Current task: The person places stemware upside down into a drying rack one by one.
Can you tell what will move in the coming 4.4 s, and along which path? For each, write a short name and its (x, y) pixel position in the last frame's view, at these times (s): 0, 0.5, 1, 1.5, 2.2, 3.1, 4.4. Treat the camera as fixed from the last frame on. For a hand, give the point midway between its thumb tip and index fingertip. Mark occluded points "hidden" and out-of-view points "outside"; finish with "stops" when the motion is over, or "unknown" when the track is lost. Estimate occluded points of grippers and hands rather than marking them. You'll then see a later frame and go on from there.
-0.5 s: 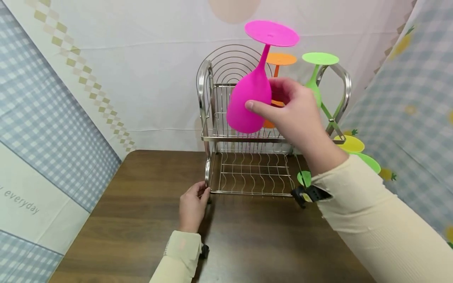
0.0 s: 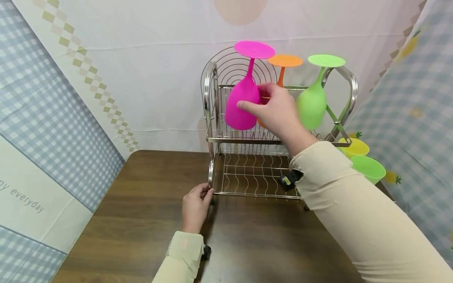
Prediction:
pink plastic goblet: (245, 96) (240, 104) stops
left hand: (213, 187) (214, 187) (214, 187) (214, 188) (213, 187) (221, 200) (234, 215)
right hand: (249, 95) (243, 103) (242, 106) (253, 103) (287, 133) (322, 193) (366, 172)

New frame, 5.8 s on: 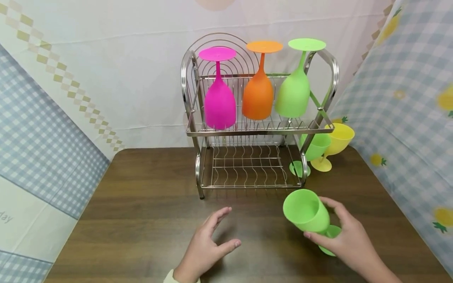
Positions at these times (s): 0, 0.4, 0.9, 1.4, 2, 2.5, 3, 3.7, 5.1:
green plastic goblet: (312, 217) (287, 230) (272, 239) (271, 240) (259, 221) (258, 220) (266, 224) (266, 195) (273, 168)
left hand: (237, 223) (242, 227) (251, 237) (254, 238) (240, 225) (240, 226) (246, 230) (222, 209) (202, 179)
right hand: (313, 215) (284, 230) (264, 239) (261, 242) (267, 231) (271, 227) (267, 224) (271, 195) (275, 166)

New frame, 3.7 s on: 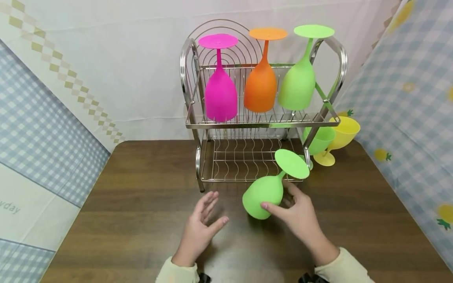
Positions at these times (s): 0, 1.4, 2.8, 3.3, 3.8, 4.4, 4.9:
green plastic goblet: (268, 190) (275, 163) (278, 159) stops
left hand: (223, 204) (202, 173) (202, 174) (202, 174) (203, 178) (209, 187) (222, 194)
right hand: (272, 190) (277, 160) (282, 156) (286, 161) (294, 172) (319, 176) (324, 157)

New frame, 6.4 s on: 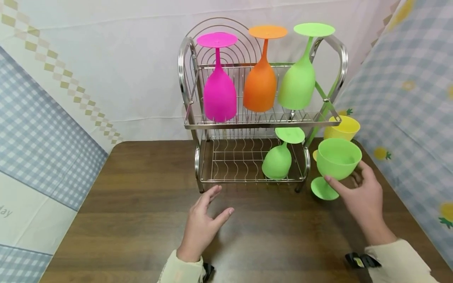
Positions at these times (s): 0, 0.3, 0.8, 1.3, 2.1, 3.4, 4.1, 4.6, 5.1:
green plastic goblet: (335, 164) (329, 194) (287, 221) (274, 224) (263, 206) (254, 188) (246, 168) (240, 160) (229, 158)
left hand: (229, 197) (231, 198) (244, 209) (254, 220) (239, 207) (208, 183) (202, 171) stops
right hand: (340, 166) (335, 195) (288, 220) (272, 224) (276, 229) (260, 189) (250, 168) (244, 158) (232, 155)

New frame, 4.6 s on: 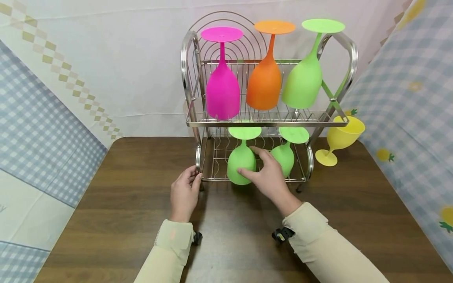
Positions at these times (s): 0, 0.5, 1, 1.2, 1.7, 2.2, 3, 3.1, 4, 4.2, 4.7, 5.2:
green plastic goblet: (242, 160) (231, 157) (220, 159) stops
yellow plastic goblet: (341, 136) (341, 136) (341, 136) (341, 136) (341, 136) (341, 136) (341, 136) (341, 136) (342, 137) (344, 138) (348, 169) (309, 212)
left hand: (202, 170) (202, 171) (202, 171) (202, 171) (203, 172) (199, 174) (229, 199) (231, 201) (234, 201) (237, 201) (242, 206) (257, 216)
right hand: (246, 157) (234, 154) (223, 158) (219, 159) (242, 164) (279, 175) (338, 151) (342, 147) (345, 131) (346, 133) (346, 164) (300, 211)

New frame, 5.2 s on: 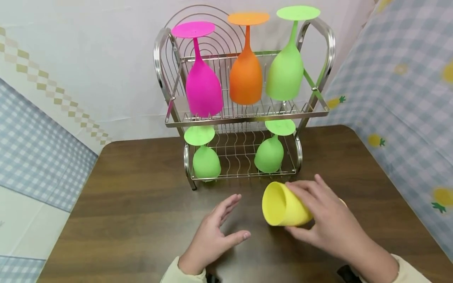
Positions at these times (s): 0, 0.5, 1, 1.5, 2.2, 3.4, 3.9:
yellow plastic goblet: (292, 207) (274, 224) (267, 221) (259, 207) (267, 214) (248, 170) (240, 159)
left hand: (246, 212) (256, 224) (252, 221) (240, 211) (248, 218) (188, 177) (191, 174)
right hand: (287, 205) (265, 226) (259, 227) (271, 230) (273, 211) (252, 166) (245, 155)

